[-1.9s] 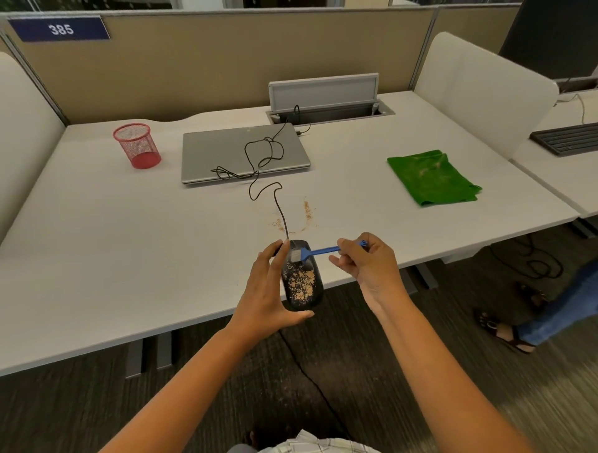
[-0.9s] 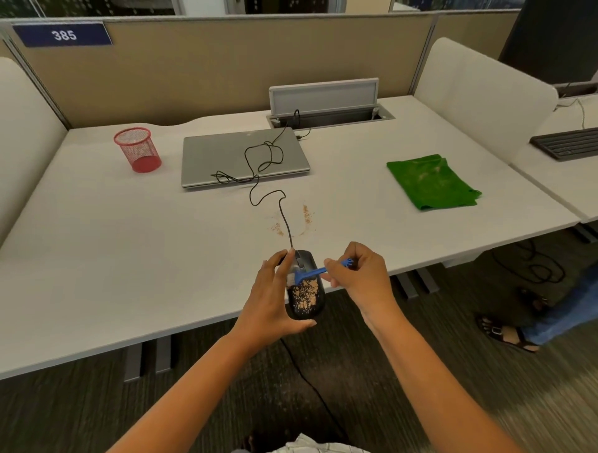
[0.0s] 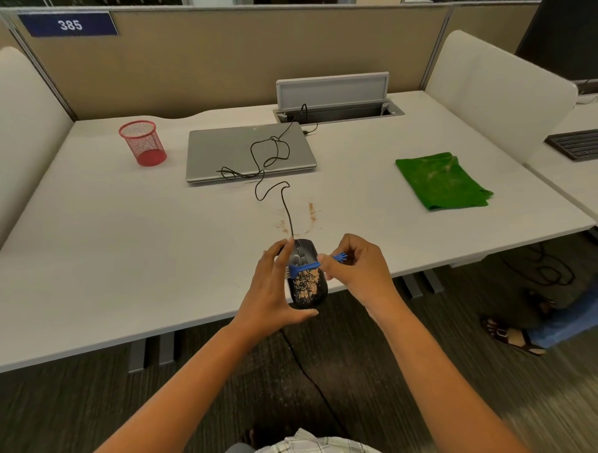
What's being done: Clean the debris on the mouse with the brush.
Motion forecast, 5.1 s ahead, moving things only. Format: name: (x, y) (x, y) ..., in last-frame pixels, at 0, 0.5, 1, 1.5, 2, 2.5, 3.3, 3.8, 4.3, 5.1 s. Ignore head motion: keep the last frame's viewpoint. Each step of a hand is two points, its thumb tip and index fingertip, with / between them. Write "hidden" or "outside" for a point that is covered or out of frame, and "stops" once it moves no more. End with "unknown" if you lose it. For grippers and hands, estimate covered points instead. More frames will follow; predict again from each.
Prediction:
black wired mouse: (306, 274) (305, 269) (306, 268) (305, 271) (301, 273) (294, 270) (297, 268) (304, 276) (302, 272) (309, 262)
small blue brush: (316, 264) (334, 251) (327, 260) (319, 259) (313, 286) (313, 287) (354, 277) (352, 258) (360, 272) (366, 273)
left hand: (321, 310)/(293, 237) (320, 305)/(290, 232) (322, 305)/(294, 231) (320, 307)/(292, 233) (317, 309)/(288, 235) (311, 305)/(278, 232) (315, 304)/(281, 231) (321, 311)/(291, 238) (321, 307)/(286, 235) (327, 296)/(294, 226)
right hand: (317, 255)/(333, 263) (340, 243)/(356, 252) (333, 250)/(347, 259) (323, 251)/(340, 262) (313, 273)/(330, 281) (314, 278)/(331, 286) (360, 270)/(376, 276) (363, 252)/(364, 253) (370, 264)/(376, 267) (379, 265)/(394, 276)

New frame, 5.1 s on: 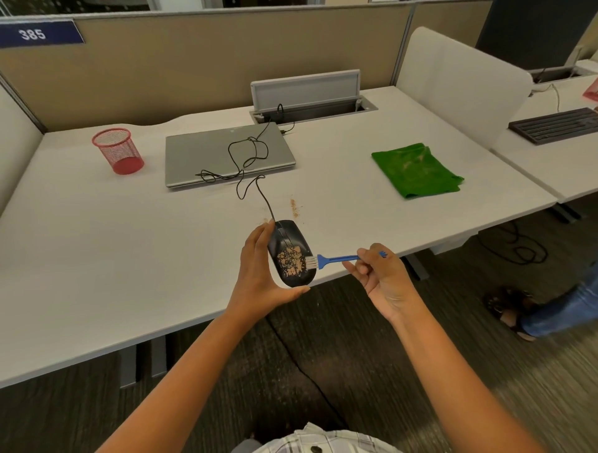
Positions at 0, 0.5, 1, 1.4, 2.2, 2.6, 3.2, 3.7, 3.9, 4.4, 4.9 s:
black wired mouse: (292, 253) (292, 258) (293, 255) (295, 255) (303, 250) (302, 246) (299, 249) (299, 255) (305, 260) (300, 260) (299, 263)
small blue brush: (346, 259) (336, 246) (334, 242) (340, 244) (356, 251) (352, 255) (359, 258) (351, 255) (336, 244) (343, 245) (337, 244)
left hand: (311, 285)/(274, 220) (311, 291)/(277, 225) (311, 288)/(275, 221) (313, 288)/(279, 222) (321, 283)/(288, 219) (319, 277)/(286, 215) (317, 282)/(284, 218) (315, 289)/(287, 223) (320, 295)/(296, 227) (317, 295)/(291, 228) (316, 297)/(289, 229)
right hand: (358, 250)/(372, 259) (346, 238)/(361, 246) (345, 235)/(355, 240) (351, 238)/(360, 241) (368, 248)/(374, 251) (365, 251)/(372, 253) (370, 253)/(377, 256) (364, 249)/(370, 252) (348, 237)/(357, 242) (355, 238)/(362, 241) (348, 236)/(357, 242)

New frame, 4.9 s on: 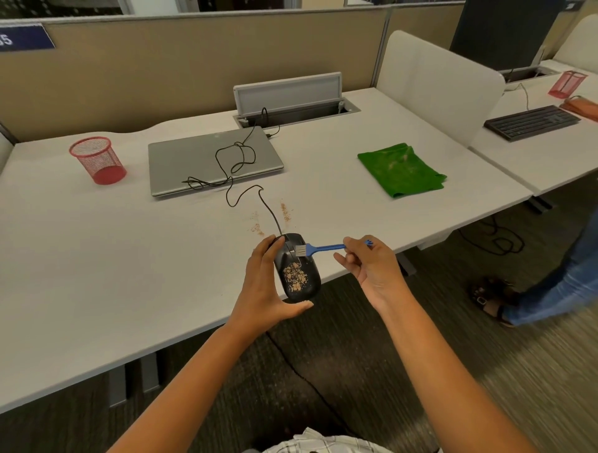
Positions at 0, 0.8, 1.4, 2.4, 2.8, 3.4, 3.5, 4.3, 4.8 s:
black wired mouse: (297, 268) (299, 267) (295, 262) (294, 262) (297, 259) (298, 256) (298, 256) (290, 259) (290, 257)
small blue brush: (334, 248) (332, 240) (351, 251) (344, 252) (353, 253) (334, 270) (334, 273) (343, 267) (347, 266)
left hand: (316, 301)/(286, 235) (316, 301)/(288, 235) (316, 295)/(283, 232) (312, 294)/(280, 230) (315, 291)/(283, 226) (317, 288)/(284, 225) (317, 288)/(285, 225) (312, 292)/(276, 228) (310, 290)/(274, 227)
right hand: (343, 239)/(353, 245) (338, 231)/(352, 238) (357, 240)/(369, 245) (354, 244)/(366, 249) (362, 246)/(376, 253) (340, 265)/(355, 269) (339, 268)/(354, 271) (354, 264)/(366, 266) (358, 264)/(368, 268)

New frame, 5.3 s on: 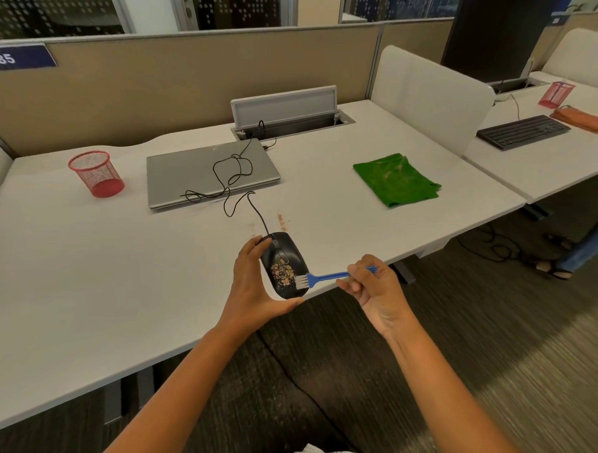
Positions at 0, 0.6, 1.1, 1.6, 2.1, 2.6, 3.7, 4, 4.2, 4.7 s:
small blue brush: (335, 276) (333, 265) (341, 265) (347, 256) (341, 252) (328, 256) (320, 255) (310, 257) (323, 264) (337, 266)
left hand: (305, 297)/(270, 236) (307, 300)/(273, 237) (311, 300)/(276, 236) (312, 303)/(278, 238) (310, 302)/(274, 238) (305, 303)/(270, 239) (302, 305)/(266, 240) (302, 306)/(266, 243) (298, 303)/(260, 241) (303, 299)/(265, 236)
right hand: (346, 269)/(358, 277) (345, 256)/(360, 265) (350, 256)/(365, 264) (355, 248)/(366, 253) (350, 243)/(359, 249) (333, 244)/(348, 250) (328, 245)/(341, 252) (316, 245)/(331, 254) (329, 254)/(345, 263) (345, 257)/(355, 260)

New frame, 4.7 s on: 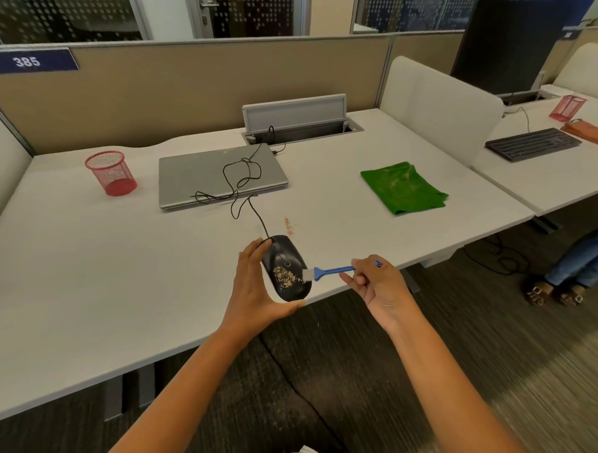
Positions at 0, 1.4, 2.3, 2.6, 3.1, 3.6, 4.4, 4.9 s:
black wired mouse: (287, 268) (285, 266) (292, 262) (293, 258) (298, 263) (300, 265) (294, 266) (299, 266)
small blue brush: (342, 270) (332, 262) (353, 265) (352, 272) (363, 277) (338, 284) (351, 278) (340, 277)
left hand: (308, 301)/(272, 238) (305, 297)/(273, 236) (311, 295)/(279, 235) (313, 289)/(278, 230) (318, 295)/(284, 235) (323, 296)/(285, 238) (315, 298)/(279, 238) (320, 297)/(285, 237)
right hand: (350, 261)/(360, 265) (340, 254)/(356, 262) (364, 260)/(376, 268) (363, 267)/(376, 272) (372, 273)/(386, 278) (344, 278)/(358, 283) (360, 272)/(373, 279) (350, 272)/(360, 278)

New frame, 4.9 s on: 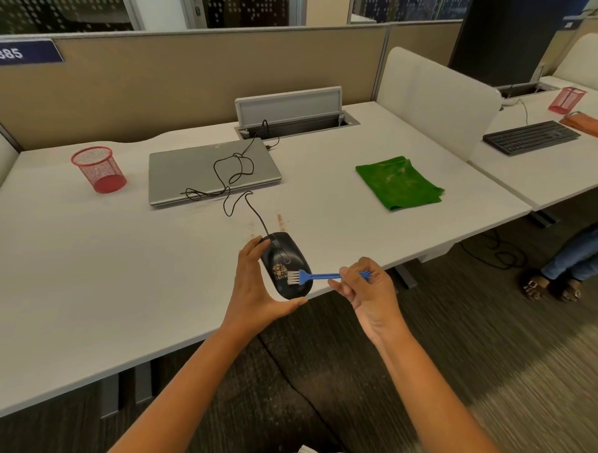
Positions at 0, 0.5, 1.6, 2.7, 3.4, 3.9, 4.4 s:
black wired mouse: (287, 265) (282, 263) (283, 270) (279, 269) (284, 273) (292, 278) (291, 276)
small blue brush: (329, 276) (325, 282) (317, 277) (321, 270) (334, 262) stops
left hand: (309, 298)/(272, 236) (301, 295)/(268, 235) (305, 303)/(270, 241) (300, 303)/(271, 239) (305, 306)/(276, 246) (311, 314)/(289, 255) (311, 309)/(286, 251)
right hand: (340, 271)/(350, 278) (337, 277)/(348, 282) (324, 269)/(338, 277) (327, 261)/(340, 270) (341, 253)/(356, 264) (340, 255)/(352, 264) (335, 255)/(354, 259)

